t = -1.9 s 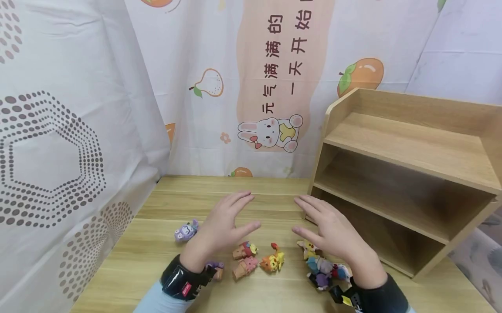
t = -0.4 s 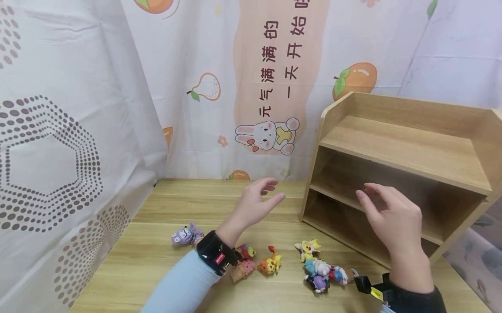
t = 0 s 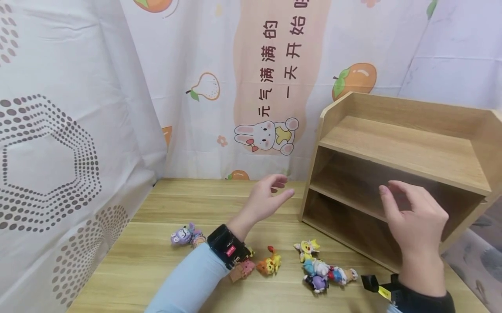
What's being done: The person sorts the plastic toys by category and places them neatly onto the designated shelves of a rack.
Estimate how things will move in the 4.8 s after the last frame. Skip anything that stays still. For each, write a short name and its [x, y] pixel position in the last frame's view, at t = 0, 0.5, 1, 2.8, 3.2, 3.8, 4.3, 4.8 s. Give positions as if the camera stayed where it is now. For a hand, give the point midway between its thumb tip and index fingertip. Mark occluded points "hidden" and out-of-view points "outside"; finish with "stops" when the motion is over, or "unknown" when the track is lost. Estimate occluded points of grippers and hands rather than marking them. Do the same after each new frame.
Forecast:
wooden three-tier rack: [396, 176] [396, 176] [396, 176] [395, 177] [388, 177] [373, 176] [358, 174] [342, 172]
left hand: [296, 185] [307, 176] [314, 167] [320, 171] [314, 172] [302, 172] [290, 171] [278, 172]
right hand: [396, 185] [437, 179] [491, 191] [482, 198] [475, 203] [456, 202] [435, 193] [411, 178]

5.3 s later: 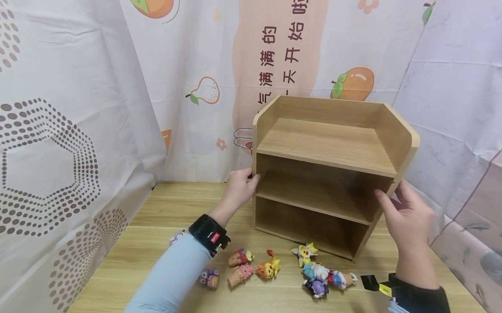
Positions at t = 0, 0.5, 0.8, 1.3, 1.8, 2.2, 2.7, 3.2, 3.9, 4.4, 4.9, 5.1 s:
wooden three-tier rack: [325, 174] [318, 173] [318, 174] [315, 172] [299, 170] [288, 169] [279, 168] [275, 167] [272, 163] stops
left hand: [260, 180] [256, 177] [258, 179] [256, 181] [242, 183] [234, 184] [226, 185] [223, 186] [221, 180] stops
right hand: [393, 182] [380, 182] [375, 201] [373, 203] [354, 196] [346, 193] [338, 191] [333, 188] [329, 185] stops

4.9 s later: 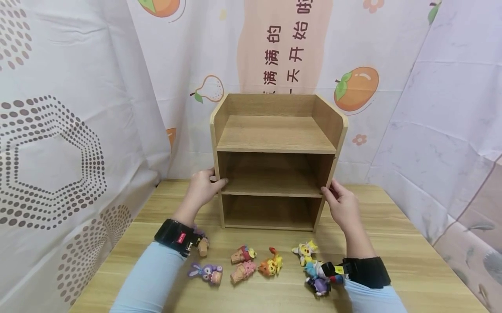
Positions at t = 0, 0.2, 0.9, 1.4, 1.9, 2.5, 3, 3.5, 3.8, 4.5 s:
left hand: [226, 174] [227, 175] [222, 177] [223, 181] stops
right hand: [330, 183] [330, 184] [333, 186] [337, 183] [325, 188] [309, 204] [298, 221] [286, 242] [276, 257] [274, 273]

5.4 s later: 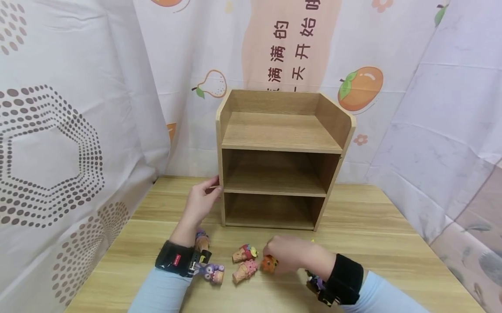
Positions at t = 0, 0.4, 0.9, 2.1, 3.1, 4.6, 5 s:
yellow figurine with orange hat: [270, 263] [268, 250] [266, 230] [256, 213] [245, 207] [240, 208] [240, 210]
right hand: [282, 270] [275, 258] [266, 237] [258, 217] [247, 210] [243, 212] [252, 212]

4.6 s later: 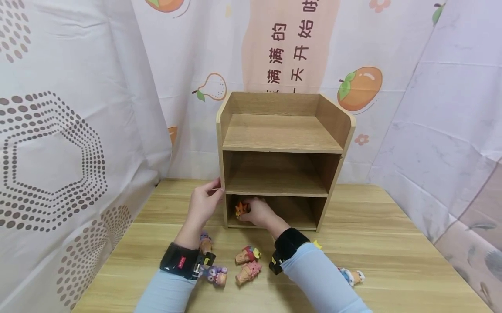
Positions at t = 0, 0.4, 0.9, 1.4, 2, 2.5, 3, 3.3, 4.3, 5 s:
yellow figurine with white hat: [317, 245] [317, 245] [317, 245] [317, 245] [317, 245] [317, 245] [317, 245] [317, 245] [317, 245] [307, 251]
right hand: [244, 213] [254, 213] [261, 219] [270, 215] [289, 205] [304, 207] [310, 219] [311, 230] [314, 250] [315, 254]

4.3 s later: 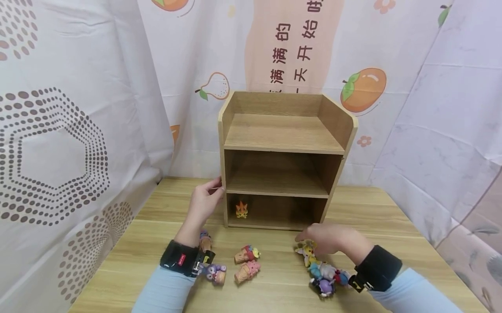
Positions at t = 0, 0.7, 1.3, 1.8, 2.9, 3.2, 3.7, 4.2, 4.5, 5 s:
yellow figurine with white hat: [307, 251] [307, 252] [309, 252] [307, 250] [298, 237] [295, 234] [292, 231] [289, 225] [285, 223] [280, 219]
right hand: [314, 251] [315, 255] [322, 254] [319, 252] [303, 242] [299, 239] [296, 236] [294, 230] [291, 228] [284, 222]

